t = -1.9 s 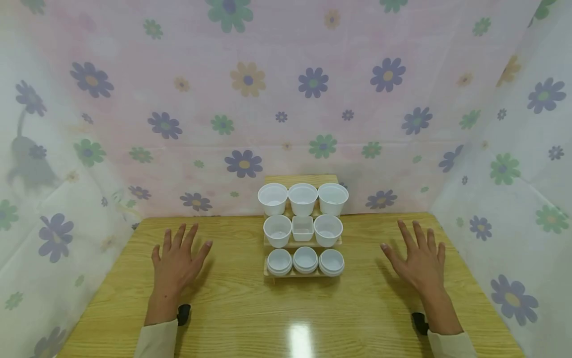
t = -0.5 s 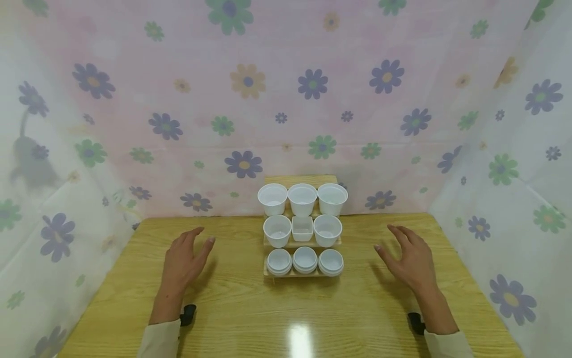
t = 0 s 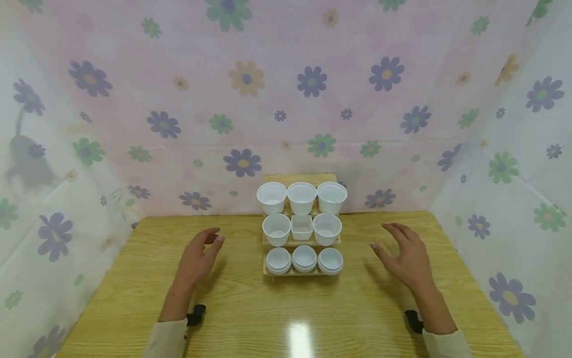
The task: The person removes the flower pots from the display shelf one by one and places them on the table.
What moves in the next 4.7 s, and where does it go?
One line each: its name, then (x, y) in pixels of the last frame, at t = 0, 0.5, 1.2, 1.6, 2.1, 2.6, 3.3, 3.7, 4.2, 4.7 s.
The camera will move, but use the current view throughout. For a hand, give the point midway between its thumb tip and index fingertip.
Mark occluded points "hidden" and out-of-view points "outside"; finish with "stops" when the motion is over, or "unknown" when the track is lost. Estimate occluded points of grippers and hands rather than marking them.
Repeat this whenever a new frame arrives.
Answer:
left hand: (215, 233) (230, 236) (245, 240) (251, 243) (258, 249) (260, 252) stops
right hand: (371, 236) (360, 238) (346, 244) (340, 248) (334, 253) (327, 259) (323, 263) stops

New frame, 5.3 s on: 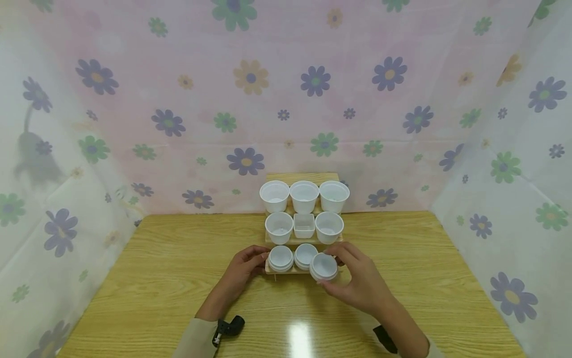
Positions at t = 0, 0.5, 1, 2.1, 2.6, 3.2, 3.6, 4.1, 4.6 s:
small round white pot: (324, 267) (315, 275) (303, 285) (287, 295) (284, 296) (279, 292) stops
right hand: (315, 270) (307, 278) (295, 287) (279, 297) (275, 297) (278, 294) (278, 292) (280, 286) (290, 273)

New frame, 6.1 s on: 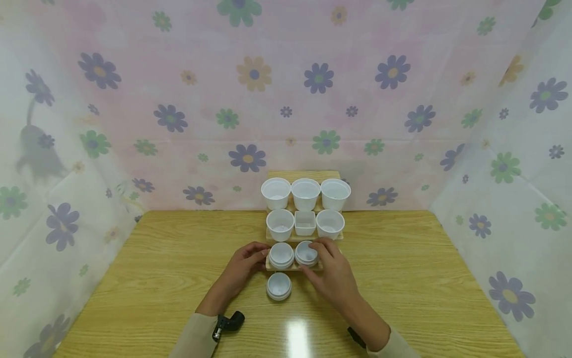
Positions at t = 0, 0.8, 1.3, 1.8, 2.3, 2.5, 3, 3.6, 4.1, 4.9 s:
small round white pot: (307, 254) (307, 255) (306, 261) (305, 270) (306, 278) (306, 279) (306, 284) stops
right hand: (299, 257) (300, 259) (299, 265) (298, 273) (299, 281) (300, 284) (298, 287) stops

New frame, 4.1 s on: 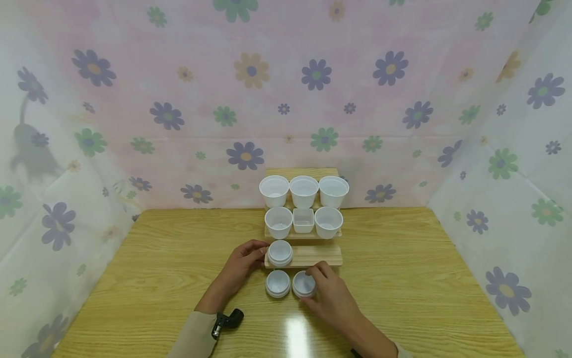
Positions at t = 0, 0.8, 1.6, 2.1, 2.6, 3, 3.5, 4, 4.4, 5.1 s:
right hand: (297, 288) (298, 286) (292, 271) (283, 261) (277, 254) (274, 253) (273, 254) (274, 254) stops

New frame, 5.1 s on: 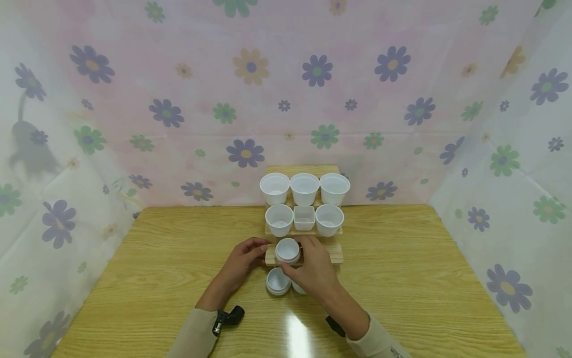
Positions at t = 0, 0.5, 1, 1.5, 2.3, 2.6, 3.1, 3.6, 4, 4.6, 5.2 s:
small round white pot: (287, 252) (286, 252) (290, 255) (295, 257) (305, 262) (306, 263) (308, 264) (316, 267) (325, 270) (330, 274) (330, 276)
right hand: (279, 253) (279, 254) (283, 258) (287, 260) (297, 264) (298, 265) (301, 267) (308, 269) (317, 273) (324, 276) (323, 280)

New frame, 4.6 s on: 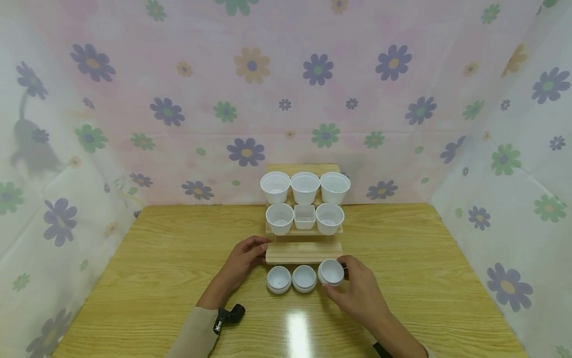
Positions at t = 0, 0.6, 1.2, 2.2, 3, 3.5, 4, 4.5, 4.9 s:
right hand: (324, 275) (324, 278) (322, 281) (323, 280) (324, 280) (328, 274) (331, 262) (332, 249) (333, 241)

